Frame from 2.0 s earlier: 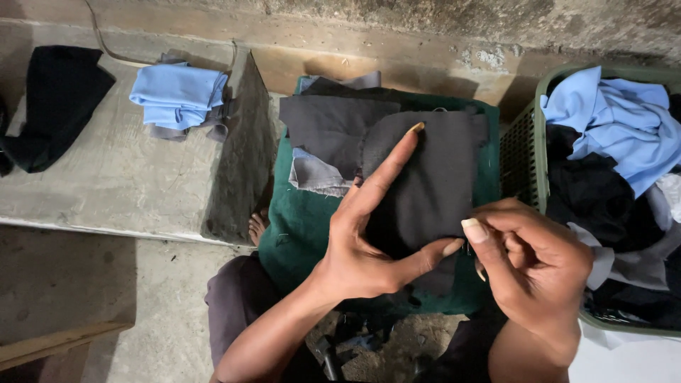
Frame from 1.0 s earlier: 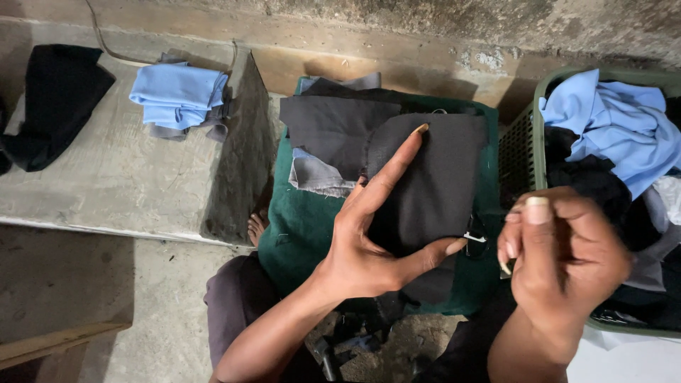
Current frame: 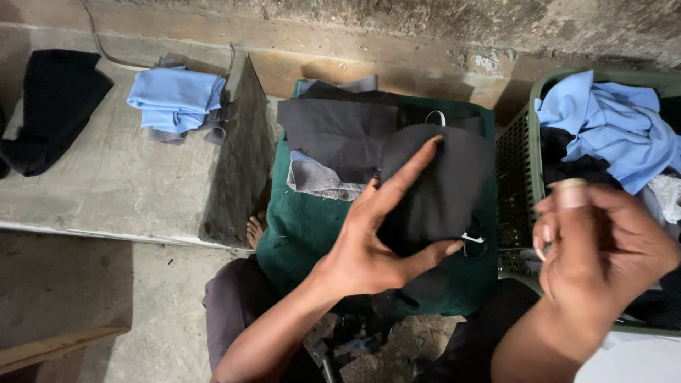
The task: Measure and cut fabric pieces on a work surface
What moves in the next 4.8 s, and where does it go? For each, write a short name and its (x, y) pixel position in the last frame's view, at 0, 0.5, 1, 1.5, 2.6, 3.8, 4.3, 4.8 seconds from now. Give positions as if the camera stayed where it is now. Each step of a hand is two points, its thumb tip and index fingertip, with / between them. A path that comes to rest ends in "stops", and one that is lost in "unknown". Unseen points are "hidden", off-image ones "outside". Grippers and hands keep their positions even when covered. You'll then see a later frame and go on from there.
dark grey fabric strip: (438, 195) (419, 188) (420, 188) (416, 190) (417, 188) (422, 191) stops
left hand: (457, 246)/(431, 144) (440, 237)/(403, 133) (439, 243)/(401, 133) (438, 244)/(391, 131) (439, 223)/(400, 133) (442, 227)/(409, 138) stops
right hand: (567, 188)/(567, 192) (472, 251)/(473, 225) (453, 233)/(459, 242) (477, 222)/(475, 231) (486, 221)/(479, 218) (510, 208)/(523, 181) (468, 231)/(464, 232) (473, 231)/(467, 237)

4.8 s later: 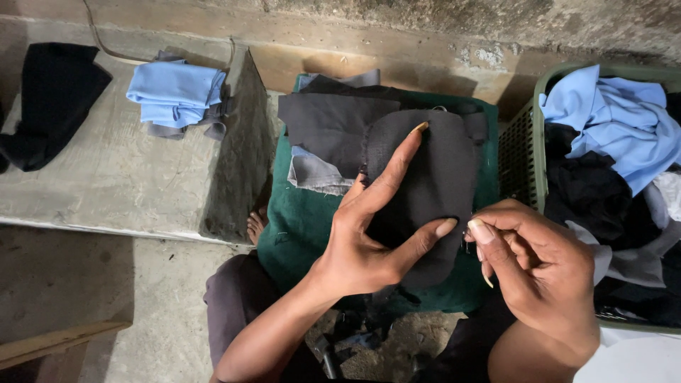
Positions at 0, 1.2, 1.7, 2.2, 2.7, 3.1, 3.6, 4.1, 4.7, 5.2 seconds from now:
left hand: (447, 227)/(416, 134) (451, 230)/(430, 139) (441, 224)/(407, 132) (440, 220)/(409, 132) (441, 221)/(412, 134) (443, 226)/(413, 135) (437, 222)/(404, 129) (449, 233)/(425, 137) (444, 228)/(424, 135) (442, 225)/(409, 131)
right hand: (478, 229)/(472, 235) (593, 185)/(579, 201) (488, 224)/(479, 218) (469, 230)/(465, 233) (469, 226)/(467, 229) (471, 228)/(474, 238) (507, 218)/(504, 218) (484, 202)/(483, 196) (627, 191)/(613, 196) (476, 235)/(470, 226)

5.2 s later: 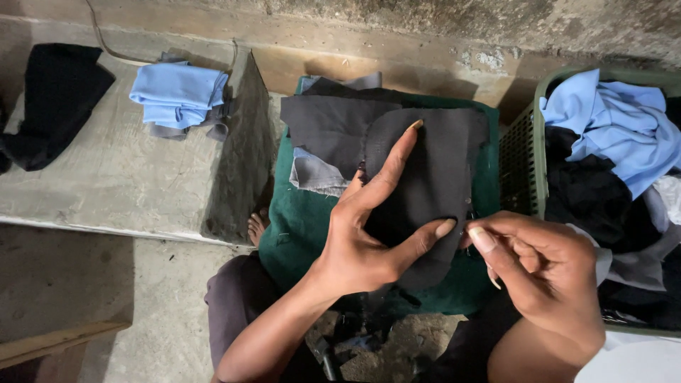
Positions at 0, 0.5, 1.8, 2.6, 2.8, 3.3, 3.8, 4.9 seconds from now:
dark grey fabric strip: (424, 189) (423, 189) (437, 195) (445, 199) (421, 187) (410, 182) (399, 166) (373, 197)
left hand: (445, 226)/(413, 133) (448, 229)/(415, 132) (454, 236)/(428, 140) (455, 239)/(442, 145) (445, 226)/(411, 127) (441, 224)/(394, 123) (429, 201)/(368, 113) (372, 161)/(326, 117)
right hand: (478, 237)/(472, 228) (470, 233)/(467, 233) (527, 204)/(521, 176) (626, 177)/(608, 194) (522, 220)/(521, 212) (471, 238)/(464, 226) (440, 233)/(452, 233) (446, 218)/(450, 207)

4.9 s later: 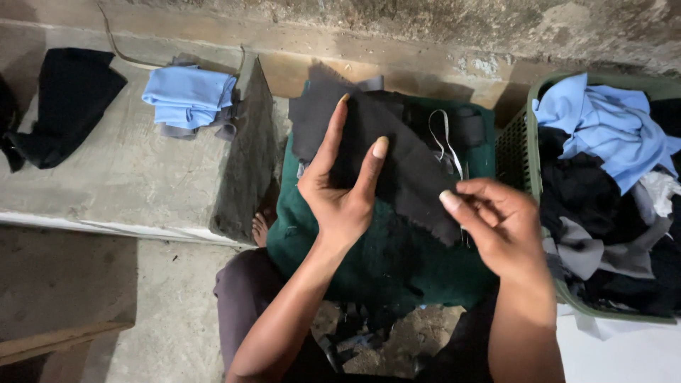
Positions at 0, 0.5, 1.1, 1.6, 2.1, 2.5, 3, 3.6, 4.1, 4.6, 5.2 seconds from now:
dark grey fabric strip: (392, 160) (385, 231) (377, 253) stops
white tape measure with round case: (446, 144) (446, 144) (439, 155) (436, 159) (438, 206) (457, 228) (458, 233) (440, 210) (440, 221) (379, 254) (377, 251)
left hand: (381, 145)/(340, 106) (336, 226)/(316, 201) (324, 235)/(316, 226) (318, 240)/(310, 227) (416, 278)/(394, 242) (412, 274)/(416, 272) (431, 281)/(434, 273) (378, 231)/(384, 214) (338, 227)/(344, 211) (319, 244)/(319, 236) (312, 244)/(311, 237)
right hand: (447, 203)/(451, 194) (441, 236)/(439, 228) (456, 178)/(469, 175) (451, 168)/(453, 167) (428, 218)/(435, 221) (450, 242)/(477, 214) (433, 259)/(429, 247) (494, 191)/(491, 187) (498, 215)/(498, 208) (437, 260)/(431, 260) (426, 253)/(436, 256)

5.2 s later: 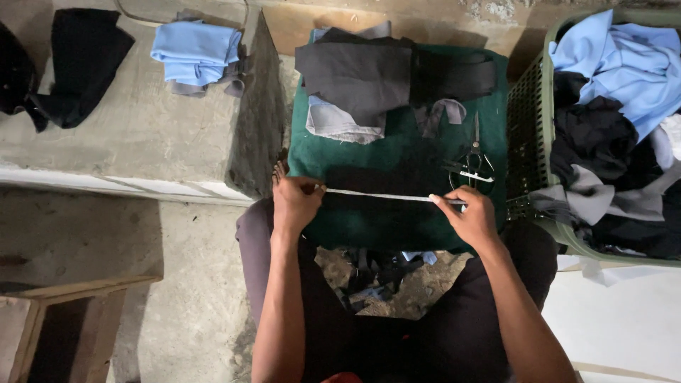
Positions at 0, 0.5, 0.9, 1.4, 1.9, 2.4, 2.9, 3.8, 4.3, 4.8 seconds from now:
dark grey fabric strip: (380, 188) (380, 188) (380, 188) (380, 188) (380, 188) (380, 188) (384, 192) (425, 160) (440, 105) (443, 87)
white tape measure with round case: (385, 196) (383, 194) (382, 194) (383, 195) (386, 195) (385, 197) (386, 196) (443, 180) (440, 126) (435, 113)
left hand: (322, 191)/(321, 185) (320, 189)/(320, 183) (316, 189)/(319, 183) (319, 191)/(320, 186) (334, 191)/(320, 183) (336, 189)/(327, 179) (338, 189)/(328, 182) (397, 151)/(397, 137) (403, 118)/(416, 85) (414, 114)/(421, 90)
right hand: (433, 199)/(443, 201) (430, 198)/(440, 199) (430, 201)/(440, 199) (430, 197)/(443, 195) (429, 197)/(441, 192) (429, 201)/(440, 195) (431, 198)/(439, 193) (409, 176)/(416, 156) (436, 141)/(439, 109) (451, 135)/(449, 104)

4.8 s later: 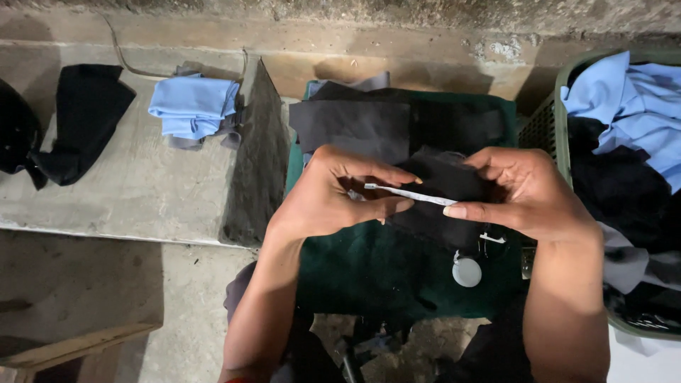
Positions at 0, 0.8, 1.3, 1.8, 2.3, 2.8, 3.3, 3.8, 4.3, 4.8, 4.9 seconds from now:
dark grey fabric strip: (438, 197) (439, 201) (415, 210) (409, 187) (413, 179) (408, 174) (407, 170) (397, 159) (372, 161) (367, 165) (366, 165)
white tape measure with round case: (434, 200) (439, 210) (430, 218) (413, 178) (420, 169) (410, 166) (411, 162) (408, 152) (383, 155) (378, 163) (377, 165)
left hand: (408, 209)/(415, 183) (417, 208)/(422, 159) (391, 205)/(394, 141) (345, 171)/(334, 140) (332, 159)/(320, 143) (321, 157)/(313, 141) (321, 154)/(314, 140) (324, 148)/(320, 134) (328, 154)/(322, 142) (326, 159)/(321, 143) (327, 160)/(322, 144)
right hand: (454, 217)/(451, 181) (457, 226)/(454, 176) (454, 246)/(435, 198) (472, 211)/(466, 162) (490, 204)/(507, 184) (497, 187)/(505, 177) (494, 184)/(507, 176) (474, 167)/(475, 161) (420, 166)/(417, 157) (414, 172)/(416, 161) (414, 173)/(419, 162)

